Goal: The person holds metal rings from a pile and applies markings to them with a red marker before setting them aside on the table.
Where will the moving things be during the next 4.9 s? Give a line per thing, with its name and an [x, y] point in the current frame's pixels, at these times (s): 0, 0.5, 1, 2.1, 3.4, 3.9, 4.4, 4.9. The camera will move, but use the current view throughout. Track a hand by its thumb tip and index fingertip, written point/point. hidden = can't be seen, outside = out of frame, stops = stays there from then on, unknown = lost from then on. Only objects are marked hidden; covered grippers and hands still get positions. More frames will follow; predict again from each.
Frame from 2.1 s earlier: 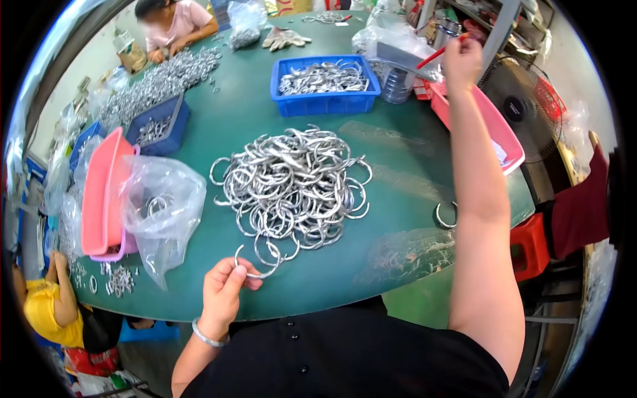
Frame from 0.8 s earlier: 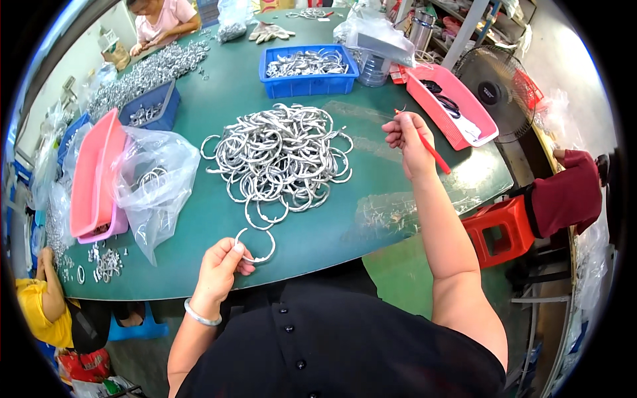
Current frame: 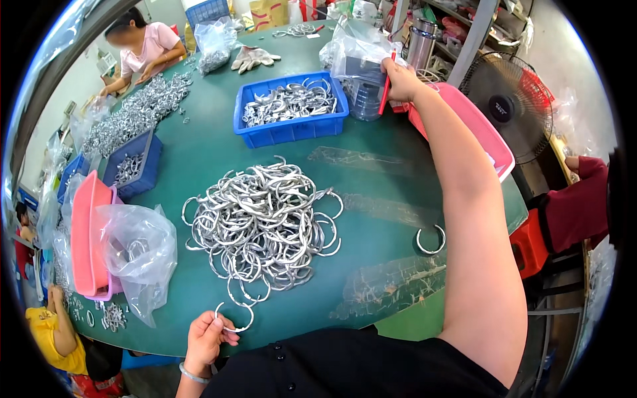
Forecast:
red marker pencil: [386, 85] [410, 71] [411, 83] [447, 44] [313, 320] [310, 318] stops
clear plastic bag with a dark flat item: [362, 62] [389, 54] [394, 61] [410, 80] [408, 86] stops
open silver metal ring: [234, 315] [234, 315] [235, 314] [237, 315] [239, 334] stops
right hand: [387, 90]/[384, 70] [406, 73]/[411, 54] [400, 93]/[417, 75] [439, 35]/[445, 41] [272, 326]/[286, 324] [271, 323]/[286, 321] [273, 327]/[285, 325] [268, 329]/[281, 326]

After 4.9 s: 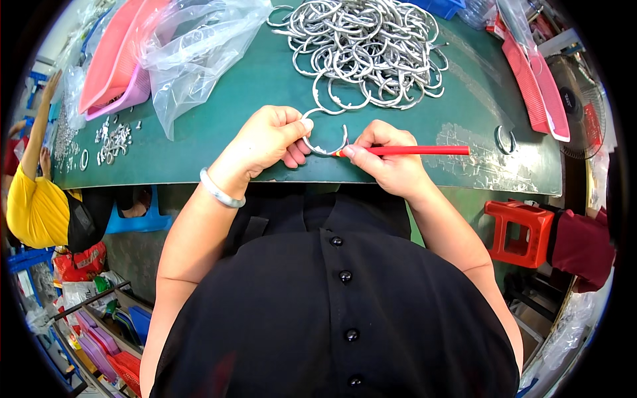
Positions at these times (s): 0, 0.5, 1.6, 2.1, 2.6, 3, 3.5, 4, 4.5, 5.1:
red marker pencil: [403, 150] [428, 144] [389, 169] [411, 157] [505, 96] [449, 101] [436, 82] [430, 67] [445, 68] [439, 131]
open silver metal ring: [324, 133] [323, 130] [306, 143] [326, 136] [487, 85] stops
left hand: [313, 120]/[308, 138] [303, 121]/[303, 138] [282, 132]/[303, 136] [293, 133]/[315, 137] [291, 142]/[305, 136] [287, 141]/[299, 135] unknown
right hand: [349, 149]/[364, 153] [398, 113]/[385, 111] [332, 146]/[337, 112] [359, 128]/[364, 101] [499, 85]/[503, 77] [436, 76]/[435, 63] [424, 59]/[428, 57] [414, 39]/[423, 39] [436, 32]/[442, 34] [422, 99]/[428, 93]

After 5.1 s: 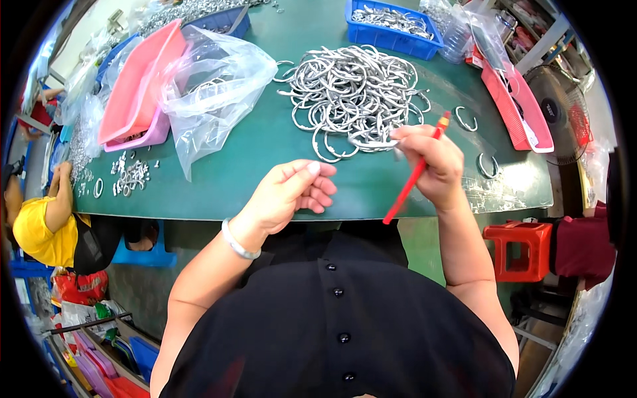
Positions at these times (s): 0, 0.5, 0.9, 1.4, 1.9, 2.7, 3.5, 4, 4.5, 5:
red marker pencil: [418, 169] [379, 175] [374, 189] [374, 185] [372, 183] [376, 197] [362, 200] [371, 187] [369, 192] [409, 163]
open silver metal ring: [378, 145] [333, 137] [324, 167] [321, 171] [323, 170] [331, 179] [319, 177] [325, 174] [322, 173] [176, 64]
left hand: [314, 164]/[331, 172] [326, 166]/[321, 163] [295, 159]/[309, 167] [290, 165]/[307, 170] [294, 169]/[306, 169] [303, 188]/[307, 177] [301, 175]/[315, 173] [308, 177]/[318, 178] [302, 173]/[311, 175] [178, 71]/[176, 69]
right hand: [403, 143]/[407, 138] [358, 148]/[363, 138] [356, 167]/[355, 160] [352, 164]/[354, 146] [351, 166]/[354, 147] [356, 178]/[362, 162] [334, 179]/[341, 158] [341, 161]/[345, 143] [341, 165]/[346, 148] [400, 135]/[404, 125]

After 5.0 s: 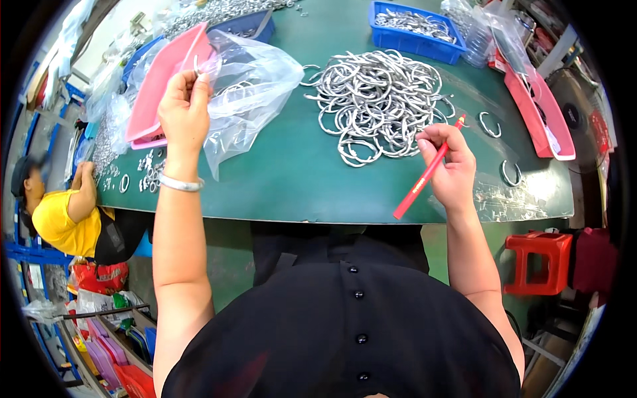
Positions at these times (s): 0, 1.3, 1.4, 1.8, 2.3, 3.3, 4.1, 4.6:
red marker pencil: [431, 168] [415, 59] [412, 56] [407, 52] [413, 53] [415, 161] [425, 180] [403, 182]
open silver metal ring: hidden hidden hidden hidden hidden [328, 155] [331, 176] [331, 187]
left hand: [204, 75]/[202, 73] [293, 164]/[293, 156] [292, 165]/[291, 157] [295, 169]/[293, 162] [294, 170]/[294, 165] [293, 155]/[307, 156] [306, 166]/[314, 173] [316, 173]/[320, 181]
right hand: [422, 141]/[427, 131] [423, 55]/[428, 52] [422, 54]/[426, 51] [417, 51]/[414, 47] [419, 48]/[413, 45] [377, 140]/[366, 143] [384, 151]/[370, 147] [362, 191]/[374, 193]

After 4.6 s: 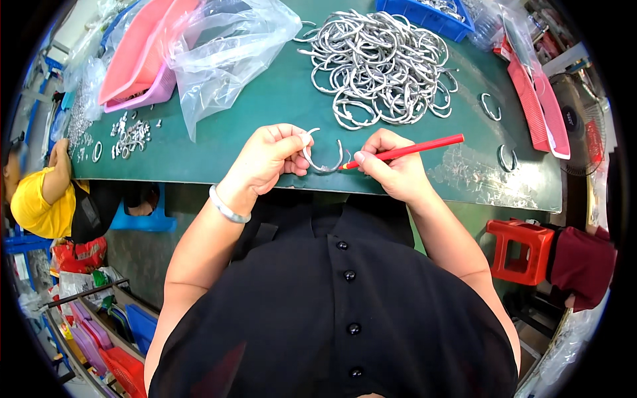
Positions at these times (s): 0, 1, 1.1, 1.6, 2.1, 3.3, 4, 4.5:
red marker pencil: [403, 151] [399, 154] [401, 153] [408, 164] [408, 173] [421, 142] [417, 144] [405, 176]
open silver metal ring: [322, 150] hidden hidden [337, 150] [346, 159] [331, 137] [329, 131] [275, 145]
right hand: [358, 157]/[370, 160] [355, 159]/[366, 164] [360, 152]/[367, 157] [373, 153]/[372, 134] [371, 158]/[373, 142] [370, 121]/[371, 107] [366, 127]/[368, 113] [365, 155]/[365, 139]

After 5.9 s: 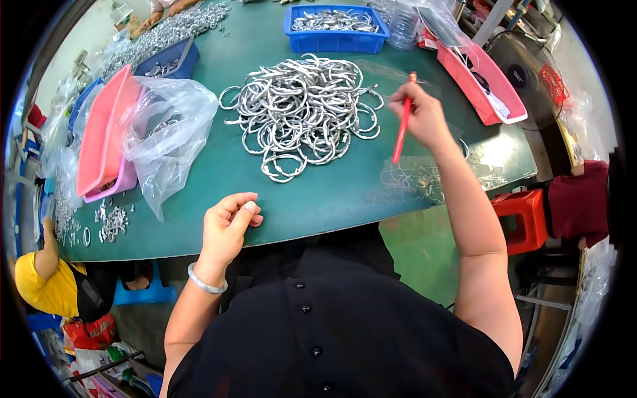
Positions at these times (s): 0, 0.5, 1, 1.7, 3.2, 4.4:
red marker pencil: [404, 119] [366, 110] [361, 87] [377, 82] [343, 181] [324, 199]
left hand: [250, 204]/[256, 197] [243, 211]/[248, 203] [244, 210]/[249, 202] [247, 211]/[252, 203] [232, 196]/[244, 201] [247, 201]/[258, 206]
right hand: [395, 106]/[401, 98] [364, 94]/[362, 91] [370, 68]/[358, 62] [379, 61]/[368, 58] [301, 169]/[304, 161] [294, 192]/[294, 174]

